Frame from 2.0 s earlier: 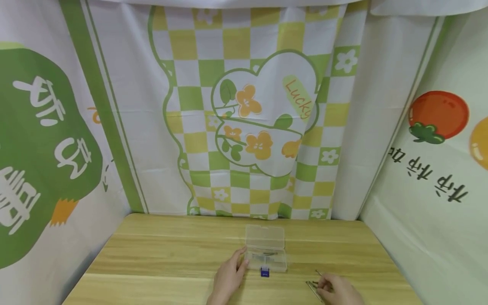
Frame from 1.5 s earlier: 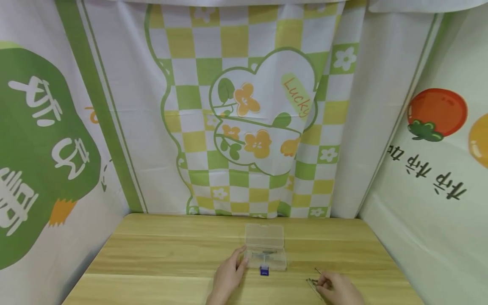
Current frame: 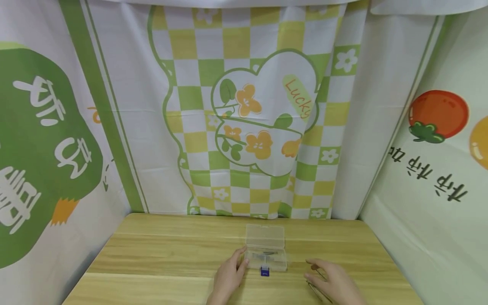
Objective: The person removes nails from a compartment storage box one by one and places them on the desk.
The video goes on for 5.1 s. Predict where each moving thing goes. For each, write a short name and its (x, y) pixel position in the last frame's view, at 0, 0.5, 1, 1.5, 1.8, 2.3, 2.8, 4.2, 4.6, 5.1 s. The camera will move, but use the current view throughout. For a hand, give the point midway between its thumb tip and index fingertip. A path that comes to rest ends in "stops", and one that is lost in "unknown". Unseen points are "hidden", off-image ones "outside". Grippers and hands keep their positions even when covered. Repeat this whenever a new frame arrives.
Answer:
right hand: (307, 267) (296, 263) (285, 259) (277, 255) (271, 255) stops

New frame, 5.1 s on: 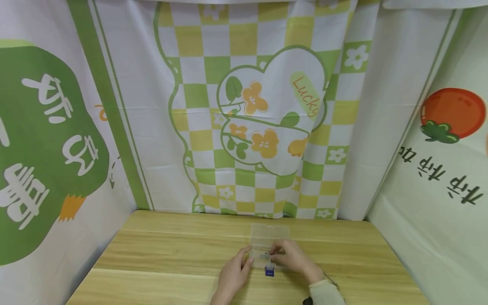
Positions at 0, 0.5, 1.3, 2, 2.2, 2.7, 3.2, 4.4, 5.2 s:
thin dark metal nail: (271, 254) (274, 252) (278, 253) (296, 263) (299, 269) (314, 280) (324, 285) stops
right hand: (274, 255) (275, 252) (278, 252) (296, 265) (301, 269) (314, 280) (325, 286) (329, 291) (328, 291)

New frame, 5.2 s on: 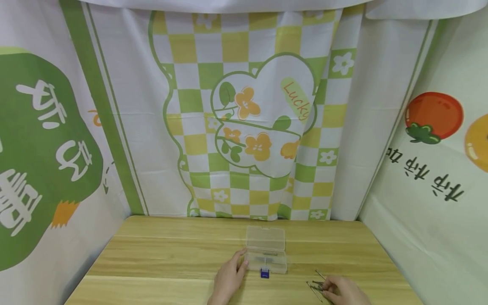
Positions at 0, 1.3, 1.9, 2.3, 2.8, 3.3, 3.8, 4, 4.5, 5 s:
right hand: (323, 290) (305, 263) (286, 256) (277, 254) (273, 255) (270, 258) stops

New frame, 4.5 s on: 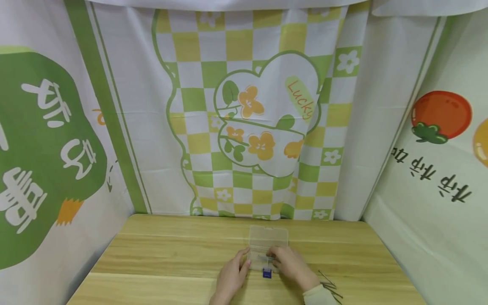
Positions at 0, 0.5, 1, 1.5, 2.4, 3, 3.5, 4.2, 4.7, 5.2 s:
thin dark metal nail: hidden hidden hidden (270, 258) (269, 258) (271, 258) (272, 256) (277, 256) (281, 259) (287, 266)
right hand: (273, 259) (273, 260) (273, 259) (274, 259) (272, 258) (272, 258) (275, 255) (279, 254) (284, 258) (291, 266)

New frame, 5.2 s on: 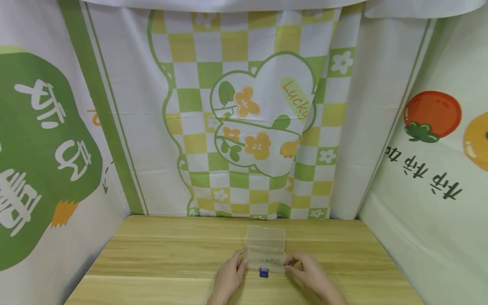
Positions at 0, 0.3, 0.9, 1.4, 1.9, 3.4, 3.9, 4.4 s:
thin dark metal nail: (284, 265) (292, 271) (315, 281) (320, 281) (323, 281) stops
right hand: (287, 265) (294, 271) (316, 281) (326, 287) (332, 290) stops

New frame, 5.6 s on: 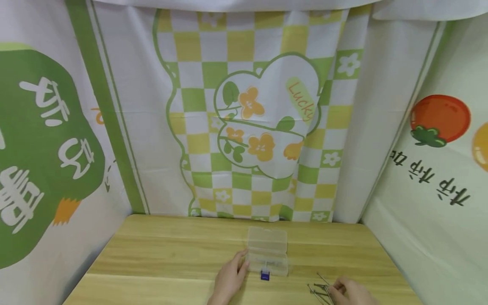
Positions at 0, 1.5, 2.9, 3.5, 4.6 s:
right hand: (331, 288) (281, 262) (271, 260) stops

